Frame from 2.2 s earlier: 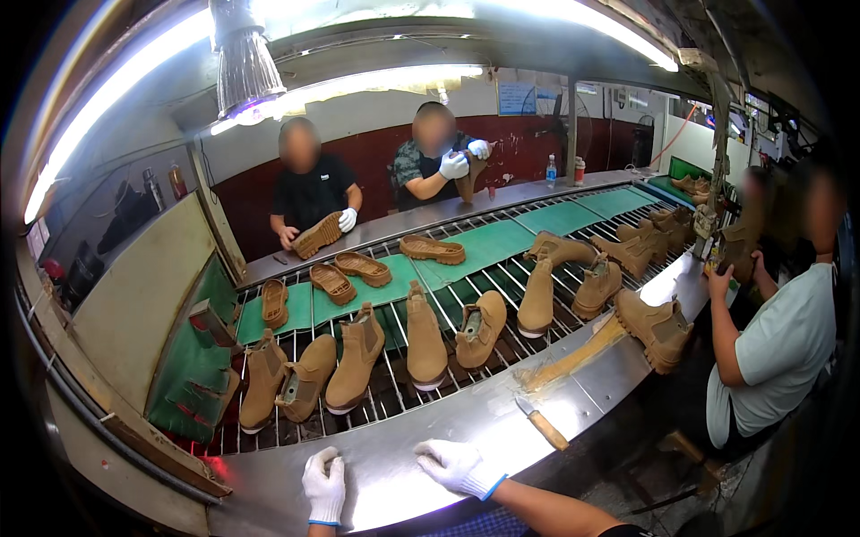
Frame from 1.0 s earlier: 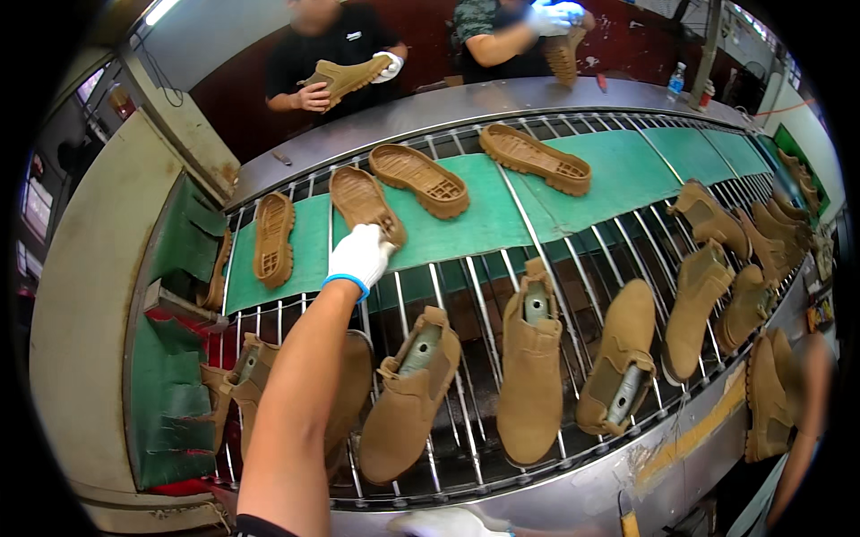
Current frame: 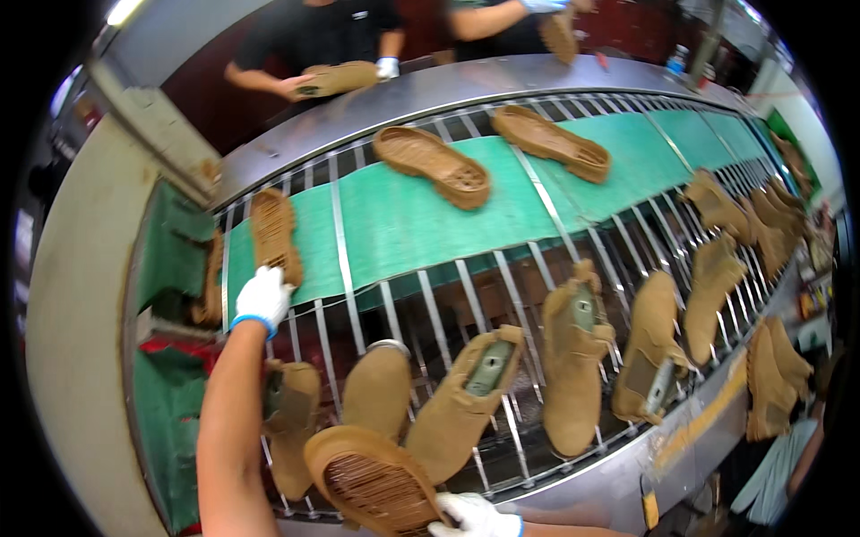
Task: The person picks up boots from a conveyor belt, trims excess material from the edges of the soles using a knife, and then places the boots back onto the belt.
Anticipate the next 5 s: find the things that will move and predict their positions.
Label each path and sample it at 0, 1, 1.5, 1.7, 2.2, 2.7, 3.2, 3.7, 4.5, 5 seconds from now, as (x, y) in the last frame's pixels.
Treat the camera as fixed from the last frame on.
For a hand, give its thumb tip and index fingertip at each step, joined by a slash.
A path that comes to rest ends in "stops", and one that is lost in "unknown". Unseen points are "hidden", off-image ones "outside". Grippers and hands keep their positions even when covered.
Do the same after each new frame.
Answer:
tan rubber boot sole: (376, 483) outside outside outside outside outside outside (442, 536) outside outside
tan rubber boot sole: (274, 236) outside outside stops
tan suede boot upper: (649, 350) (649, 350) (649, 350) (649, 350) (649, 350) (626, 339) (630, 462) outside outside outside
left hand: (291, 288)/(278, 278) outside outside outside outside outside outside (395, 503)/(354, 483) outside outside
right hand: (430, 526)/(435, 510) outside (741, 454)/(792, 420) (765, 396)/(803, 369) (710, 355)/(751, 300) (651, 324)/(655, 305) (680, 441)/(669, 414) outside/(603, 526) outside outside

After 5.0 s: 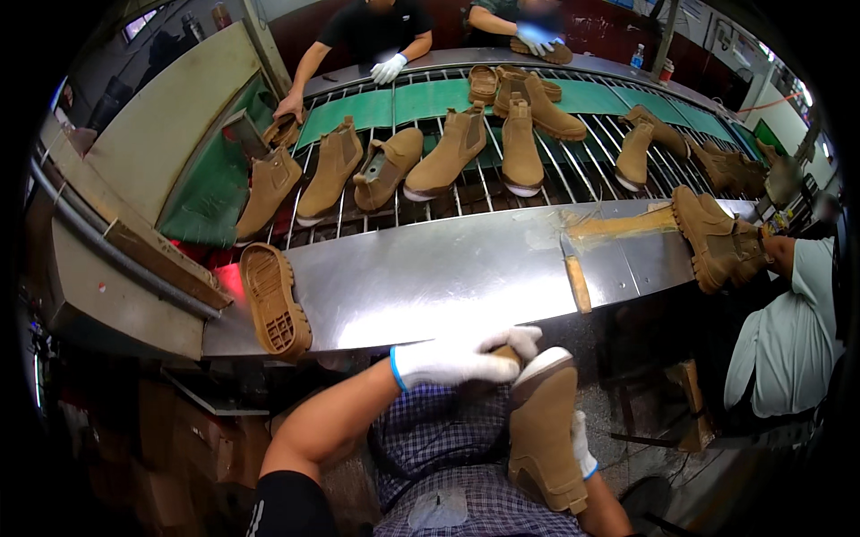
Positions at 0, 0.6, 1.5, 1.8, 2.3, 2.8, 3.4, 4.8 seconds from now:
tan rubber boot sole: (494, 369) (450, 365) (450, 366) (453, 365) (457, 366) (462, 370) (490, 372) (457, 386)
tan suede boot upper: (544, 430) (512, 427) (499, 428) (500, 428) (501, 427) (503, 430) (542, 437) (522, 431)
left hand: (513, 373)/(526, 357) (475, 305)/(506, 307) (481, 310)/(511, 316) (487, 313)/(516, 320) (495, 317)/(523, 323) (501, 326)/(529, 332) (482, 410)/(480, 354) (471, 334)/(487, 332)
right hand: (581, 407)/(534, 405) (534, 408)/(506, 414) (523, 416)/(503, 428) (525, 414)/(503, 428) (526, 415)/(506, 427) (528, 416)/(508, 429) (562, 417)/(531, 431) (549, 409)/(514, 407)

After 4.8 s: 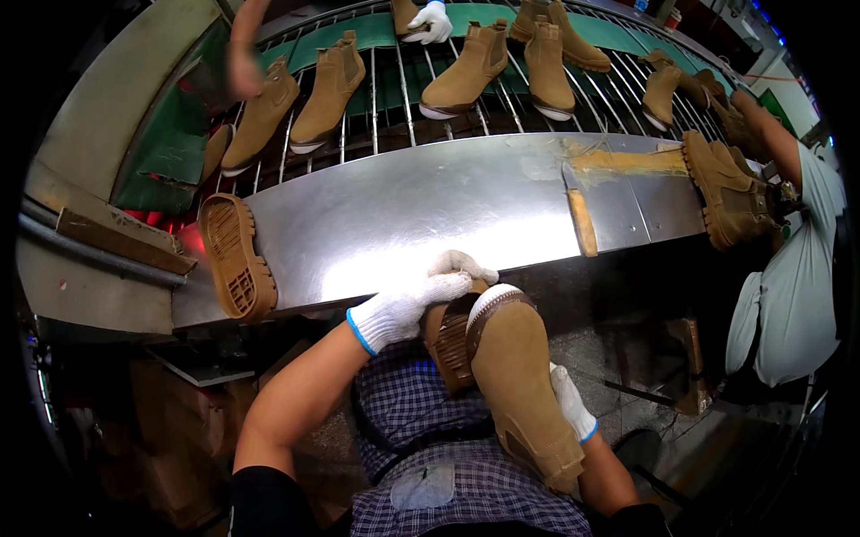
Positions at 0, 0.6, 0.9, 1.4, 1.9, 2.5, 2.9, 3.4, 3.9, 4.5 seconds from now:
tan rubber boot sole: (450, 338) (431, 319) (435, 318) (442, 320) (448, 323) (406, 246) (386, 243) (404, 235) (428, 218) (422, 223)
tan suede boot upper: (521, 385) (495, 391) (495, 390) (497, 389) (498, 390) (451, 340) (420, 334) (422, 326) (444, 312) (437, 314)
wooden-handled knife: (580, 212) (580, 212) (580, 212) (580, 212) (580, 212) (580, 212) (580, 212) (475, 298) (463, 233) (506, 282)
left hand: (466, 278)/(484, 273) (456, 261)/(486, 257) (464, 263)/(494, 262) (474, 267)/(503, 269) (482, 273)/(508, 275) (407, 207)/(457, 214) (388, 215)/(419, 229) (400, 266)/(410, 218) (439, 250)/(452, 209) (420, 246)/(431, 210)
right hand: (553, 363)/(512, 356) (520, 372)/(493, 371) (520, 372)/(494, 374) (520, 372)/(495, 375) (523, 372)/(498, 376) (487, 334)/(471, 342) (533, 265)/(547, 248) (488, 312)/(490, 303) (464, 246)/(482, 270) (490, 295)/(493, 290)

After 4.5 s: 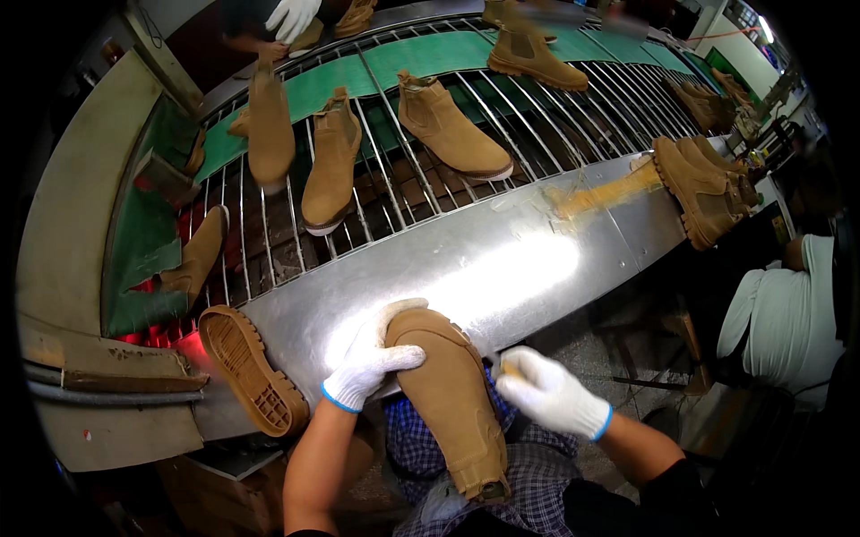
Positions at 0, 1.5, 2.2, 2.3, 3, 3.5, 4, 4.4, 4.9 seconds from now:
tan rubber boot sole: (419, 325) (419, 402) (415, 431) (411, 431) (405, 452) (397, 420) (360, 367) (383, 215) (405, 248)
tan suede boot upper: (453, 405) (471, 422) (471, 446) (469, 448) (451, 437) (449, 430) (372, 432) (328, 298) (341, 391)
wooden-handled knife: (508, 368) hidden (484, 391) (480, 397) (528, 298) (537, 220) stops
left hand: (424, 355)/(422, 304) (422, 365)/(456, 312) (463, 334)/(465, 327) (461, 337)/(463, 329) (425, 374)/(395, 326) (355, 475)/(344, 458) (330, 457)/(295, 393) (339, 351)/(261, 264) (338, 446)/(251, 379)
right hand: (496, 379)/(497, 366) (484, 389)/(473, 381) (481, 387)/(501, 353) (470, 392)/(488, 367) (519, 318)/(531, 289) (391, 320)/(385, 304) (511, 274)/(495, 295) (383, 252)/(350, 222) (467, 211)/(386, 201)

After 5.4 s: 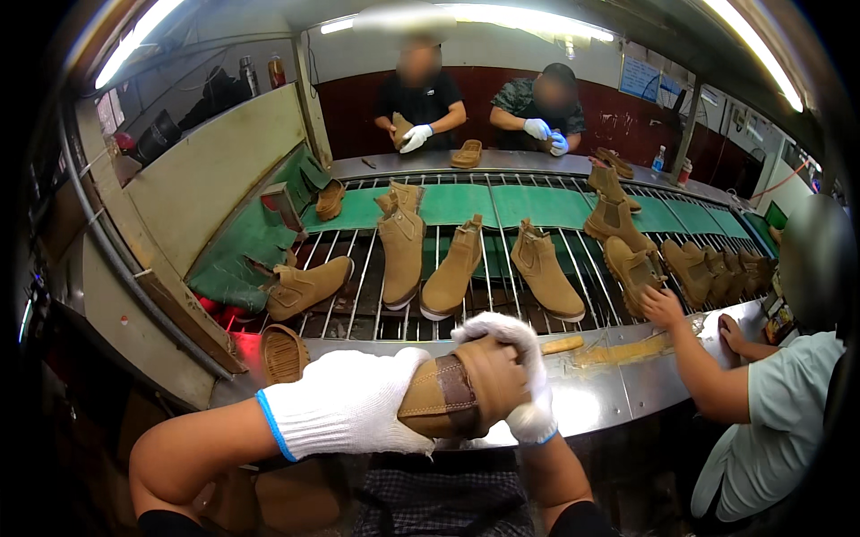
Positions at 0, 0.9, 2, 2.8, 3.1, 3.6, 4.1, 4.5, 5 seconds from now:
tan rubber boot sole: (494, 380) (527, 406) (505, 445) (500, 460) (492, 464) (482, 460) (473, 459) (473, 457) (457, 428)
tan suede boot upper: (435, 396) (506, 415) (471, 470) (455, 481) (451, 480) (442, 476) (433, 472) (430, 475) (427, 476)
left hand: (429, 453)/(418, 363) (492, 451)/(471, 390) (452, 513)/(469, 482) outside outside outside outside outside outside
right hand: (519, 426)/(496, 323) (546, 427)/(542, 404) (514, 513)/(517, 501) (495, 519)/(509, 489) (488, 516)/(505, 484) (481, 521)/(494, 491) (465, 518)/(477, 495) (466, 499)/(488, 481) (456, 445)/(476, 427)

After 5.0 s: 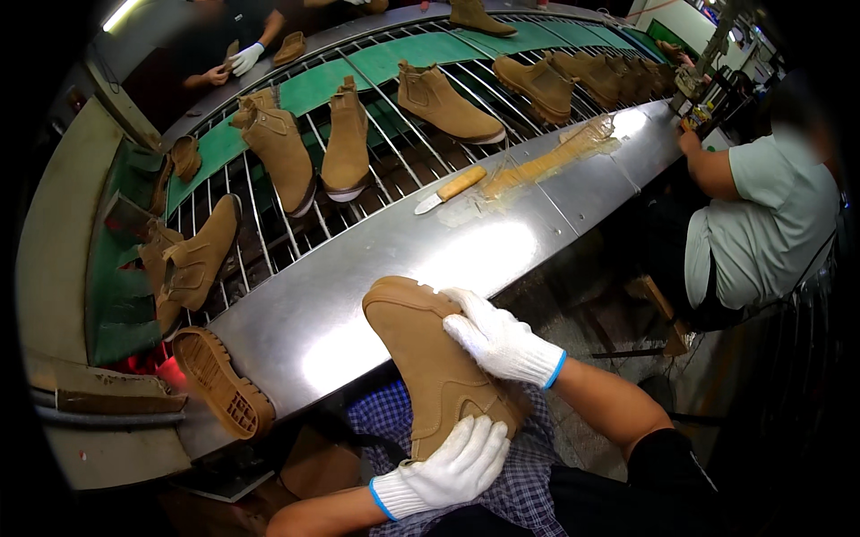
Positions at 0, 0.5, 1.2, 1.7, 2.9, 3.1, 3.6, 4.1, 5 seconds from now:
tan rubber boot sole: (437, 303) (446, 347) (322, 310) (325, 297) (326, 281) (327, 274) (316, 299) (358, 254) (293, 310)
tan suede boot upper: (441, 373) (407, 375) (343, 355) (337, 325) (336, 332) (339, 334) (341, 351) (340, 358) (314, 347)
wooden-handled knife: (453, 188) (453, 188) (437, 217) (317, 350) (386, 298) (383, 281) (301, 269) (399, 287) (470, 248)
left hand: (489, 461)/(500, 441) (442, 444)/(444, 423) (340, 398)/(307, 397) (340, 365)/(268, 316) (325, 352)/(293, 313) (326, 307)/(295, 265) (318, 311)/(306, 281) (373, 277)/(344, 226) (274, 370)/(220, 355)
right hand: (448, 321)/(451, 292) (409, 236)/(401, 204) (438, 231)/(436, 219) (311, 349)/(338, 369) (393, 317)/(411, 296) (386, 300)/(398, 271) (315, 293)/(324, 258) (397, 302)/(409, 277) (473, 265)/(481, 240)

